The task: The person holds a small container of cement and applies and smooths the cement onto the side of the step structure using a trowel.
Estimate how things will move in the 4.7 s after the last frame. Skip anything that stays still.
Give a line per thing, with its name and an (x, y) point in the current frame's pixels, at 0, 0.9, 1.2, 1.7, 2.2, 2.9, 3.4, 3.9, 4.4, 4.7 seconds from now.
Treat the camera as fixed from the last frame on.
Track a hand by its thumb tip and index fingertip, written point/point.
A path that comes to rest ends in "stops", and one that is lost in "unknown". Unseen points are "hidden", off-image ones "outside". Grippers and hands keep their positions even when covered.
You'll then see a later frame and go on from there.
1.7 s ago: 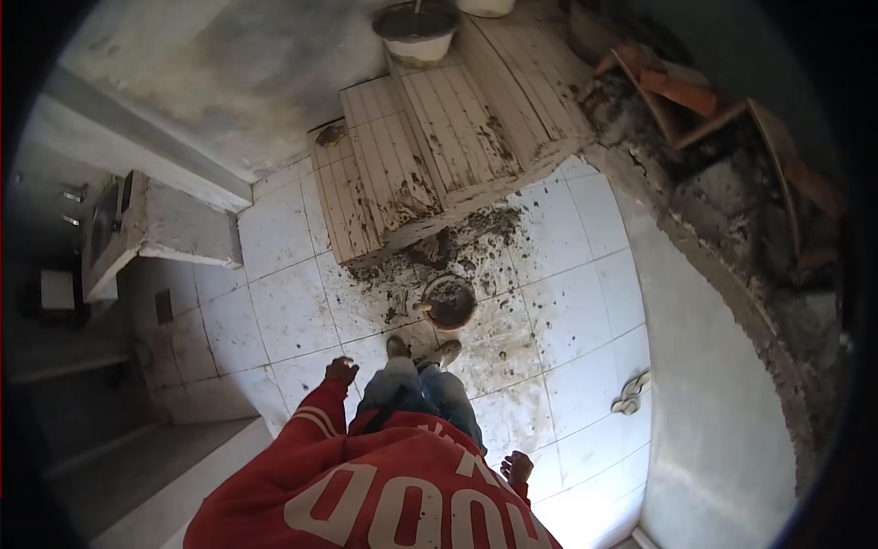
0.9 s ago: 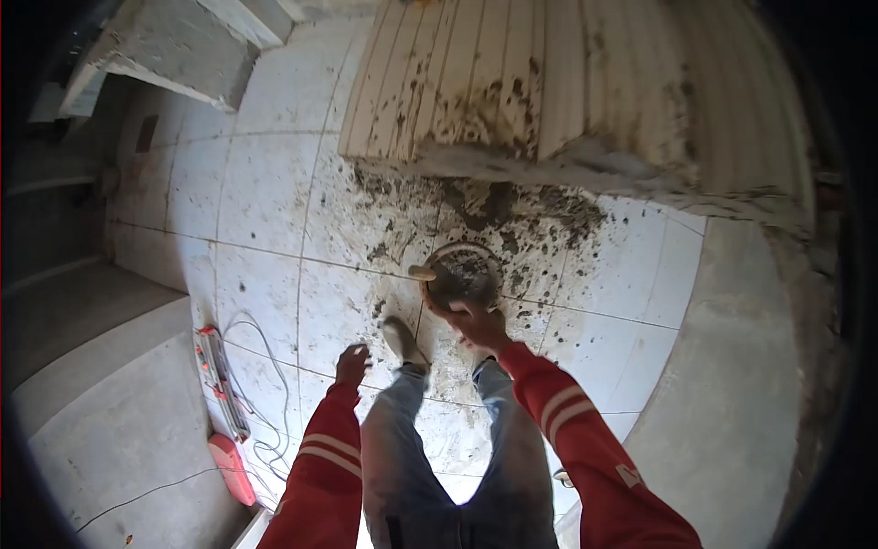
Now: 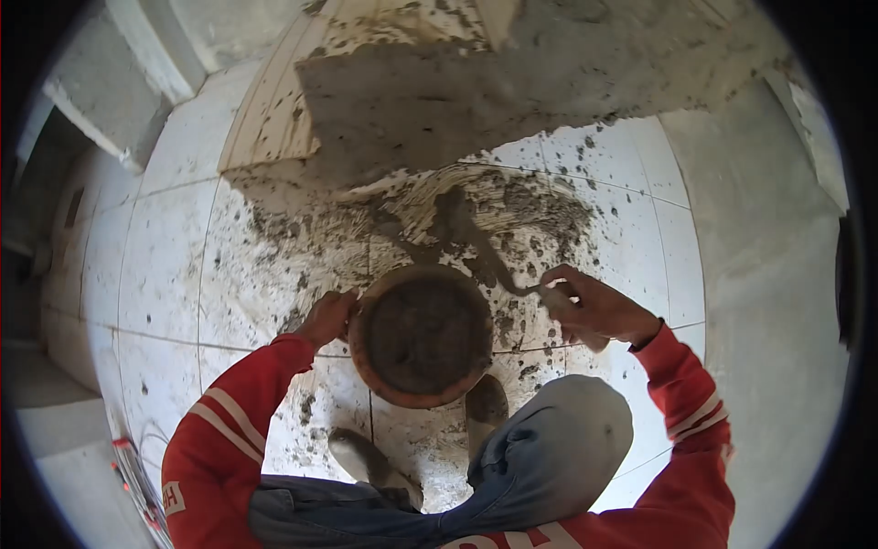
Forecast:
small orange cement bucket: (421, 336) (337, 319) (341, 318) (346, 316) (362, 309) (321, 330) (250, 347) stops
metal trowel with wooden handle: (491, 261) (503, 210) (453, 234) (367, 292) (503, 289) (425, 222) (415, 380) (407, 233) (430, 218) (391, 235)
left hand: (356, 288)/(359, 314) (277, 265)/(277, 280) (287, 276)/(288, 284) (284, 269)/(288, 278) (299, 272)/(305, 269) (250, 321)/(259, 334) (197, 355)/(204, 373) (192, 342)/(196, 347) stops
right hand: (552, 313)/(544, 288) (531, 240)/(530, 230) (487, 262)/(485, 246) (445, 317)/(428, 300) (529, 324)/(533, 327) (456, 255)/(457, 240) (465, 363)/(454, 355) (449, 265)/(451, 263) (453, 239)/(458, 233) (414, 268)/(420, 258)

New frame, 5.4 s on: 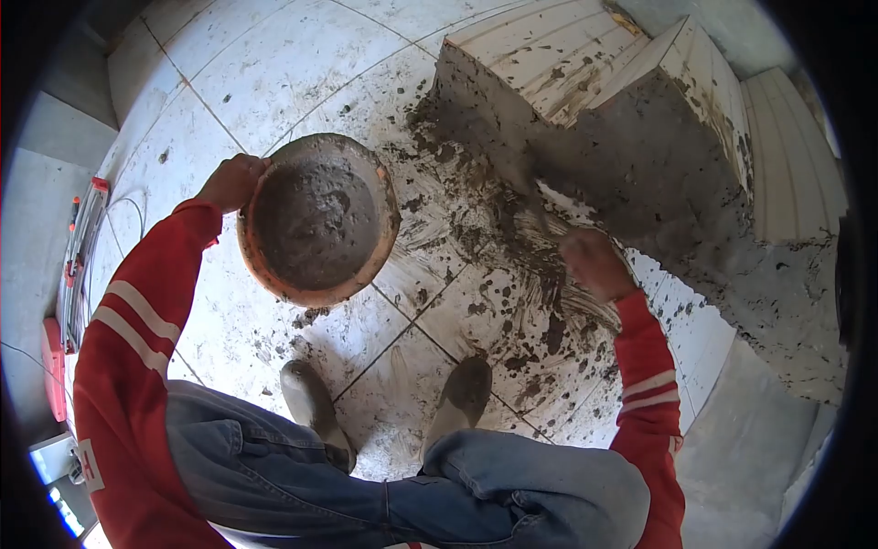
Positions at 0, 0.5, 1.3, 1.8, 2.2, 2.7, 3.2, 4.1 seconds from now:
metal trowel with wooden handle: (539, 217) (508, 293) (452, 351) (562, 257) (535, 227) (529, 176) (515, 203) (467, 113)
left hand: (263, 170)/(267, 168) (265, 160)/(265, 166) (267, 159)/(267, 173) (248, 199)/(255, 199) (238, 194)/(251, 198) (242, 194)/(247, 218) stops
right hand: (566, 248)/(567, 259) (544, 321)/(548, 320) (526, 368)/(530, 359) (581, 313)/(587, 323) (538, 283)/(548, 269) (551, 230)/(563, 215) (522, 259)/(533, 243) (471, 162)/(482, 158)

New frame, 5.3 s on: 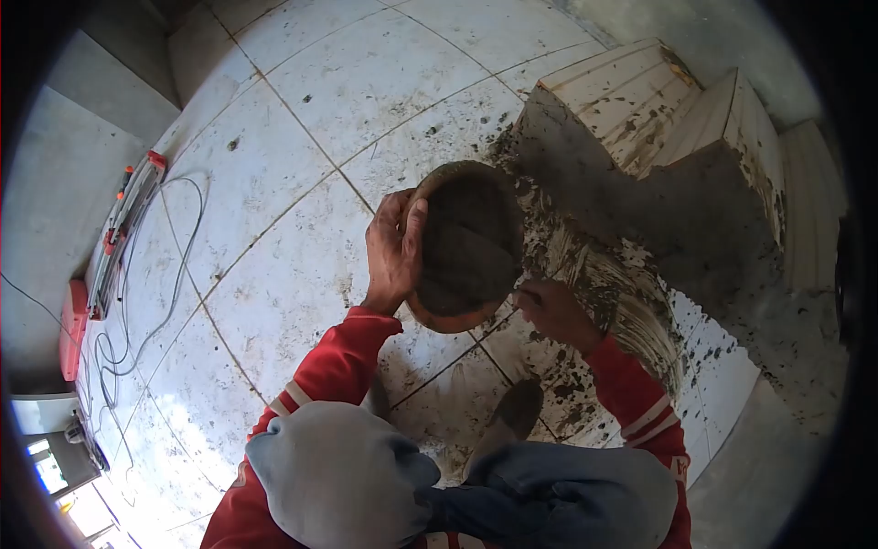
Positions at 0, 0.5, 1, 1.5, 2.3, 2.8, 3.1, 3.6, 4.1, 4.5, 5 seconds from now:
small orange cement bucket: (464, 247) (429, 241) (411, 242) (408, 242) (409, 243) (405, 242) (402, 243) (416, 243) (481, 267) (443, 247) (408, 241)
metal trowel with wooden handle: (477, 264) (464, 252) (585, 277) (552, 347) (613, 333) (644, 275) (686, 287) (565, 283) (479, 281) (490, 264) (512, 372)
left hand: (422, 199)/(420, 197) (362, 213)/(365, 218) (336, 223)/(345, 242) (333, 227)/(341, 242) (335, 225)/(339, 248) (330, 229)/(341, 233) (329, 228)/(340, 235) (343, 226)/(349, 222) (443, 233)/(434, 215) (378, 215)/(372, 206) (333, 227)/(334, 225)
right hand: (517, 297)/(520, 302) (508, 304)/(504, 318) (586, 342)/(598, 331) (582, 401)/(587, 393) (622, 376)/(620, 377) (647, 333)/(656, 325) (692, 346)/(701, 337) (598, 342)/(609, 333) (516, 317)/(523, 323) (529, 321)/(531, 326) (571, 400)/(577, 384)

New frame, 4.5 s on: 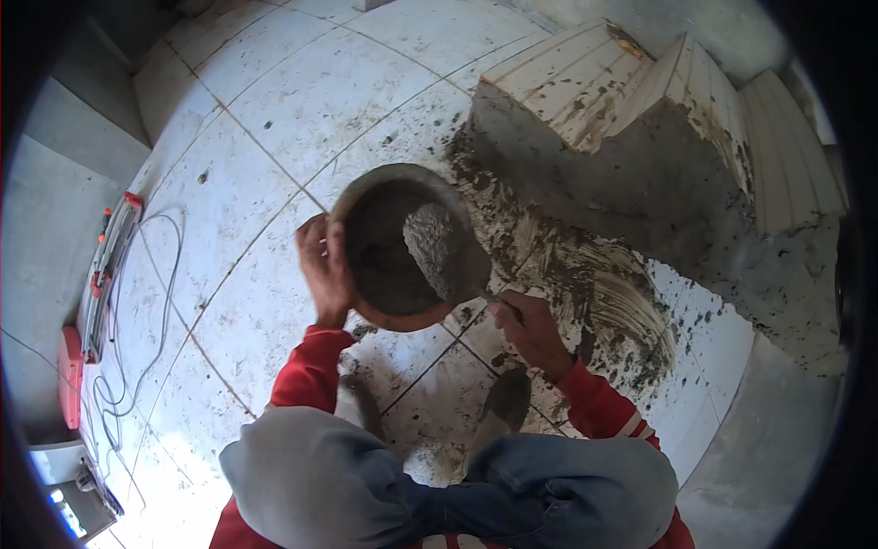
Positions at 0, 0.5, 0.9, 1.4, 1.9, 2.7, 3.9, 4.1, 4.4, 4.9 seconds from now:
small orange cement bucket: (402, 247) (372, 247) (372, 249) (364, 248) (367, 247) (370, 248) (364, 248) (368, 248) (370, 246) (418, 249)
metal trowel with wooden handle: (450, 257) (484, 358) (677, 210) (581, 218) (652, 239) (563, 190) (618, 202) (651, 216) (706, 250) (516, 243)
left hand: (336, 224)/(331, 217) (300, 242)/(301, 241) (296, 241)/(303, 242) (291, 243)/(299, 243) (295, 242)/(306, 243) (293, 242)/(301, 244) (293, 241)/(304, 244) (296, 240)/(306, 243) (296, 238)/(309, 236) (356, 222)/(352, 211)
right hand: (496, 306)/(500, 312) (549, 378)/(553, 361) (684, 279)/(671, 287) (580, 265)/(588, 270) (668, 295)/(669, 292) (582, 239)/(591, 238) (625, 255)/(632, 253) (653, 277)/(661, 273) (702, 307)/(710, 304) (564, 285)/(568, 281)

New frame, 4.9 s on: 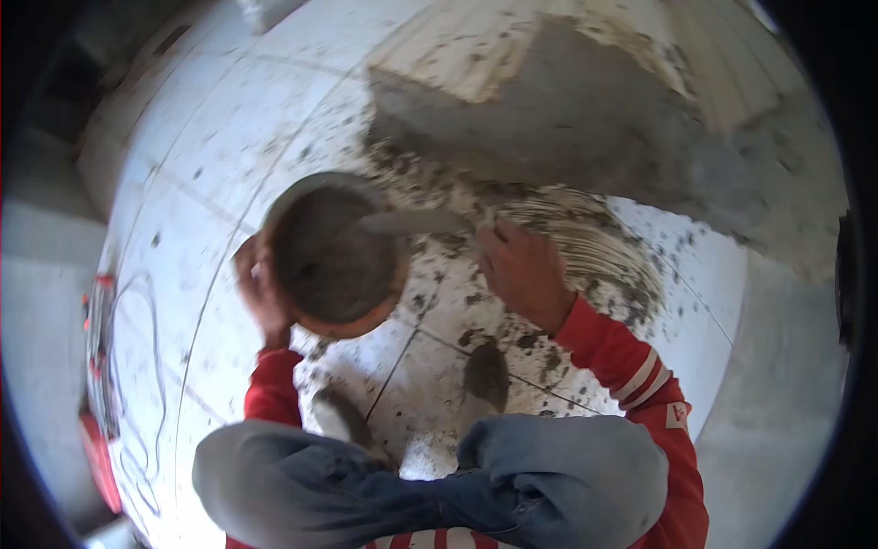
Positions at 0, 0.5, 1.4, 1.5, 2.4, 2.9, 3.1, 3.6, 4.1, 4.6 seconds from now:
small orange cement bucket: (335, 255) (335, 261) (286, 275) (282, 280) (275, 286) stops
metal trowel with wooden handle: (423, 222) (359, 279) (337, 236) (367, 224) (463, 202) (445, 141) (483, 141) (472, 178) (403, 141) (419, 153)
left hand: (266, 250)/(266, 239) (291, 242)/(288, 240) (224, 291)/(237, 296) (219, 300)/(227, 301) (212, 309)/(219, 308) stops
right hand: (487, 252)/(492, 245) (392, 300)/(400, 296) (391, 289)/(399, 271) (421, 272)/(426, 253) (503, 260)/(504, 256) (467, 184)/(477, 173) (515, 187)/(521, 185) (496, 231)/(502, 224) (422, 169)/(435, 158) (446, 195)/(459, 191)

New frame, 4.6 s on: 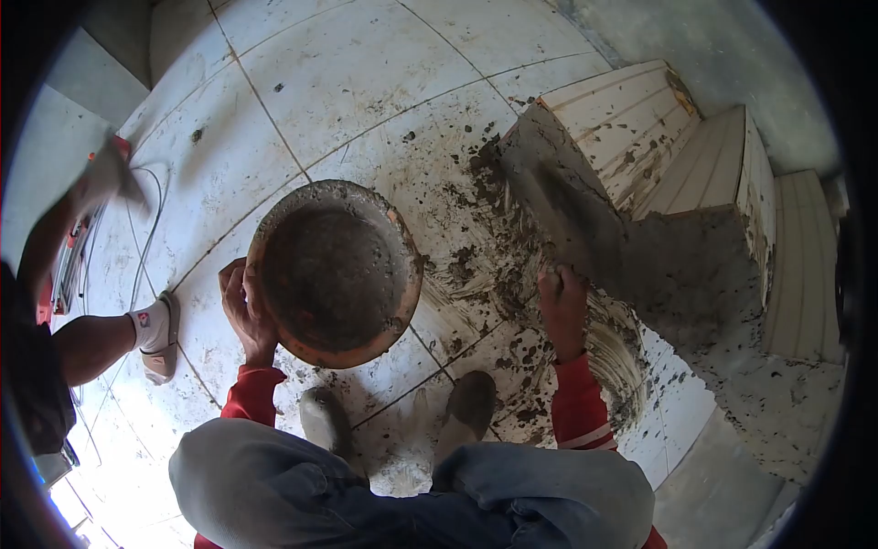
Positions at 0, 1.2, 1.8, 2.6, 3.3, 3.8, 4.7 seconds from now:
metal trowel with wooden handle: (538, 215) (515, 144) (506, 161) (495, 155) (498, 158) (501, 160) (502, 166)
right hand: (544, 272)/(553, 271) (502, 202)/(518, 190) (505, 198)/(519, 189) (503, 200)/(518, 193) (508, 211)/(523, 204) stops

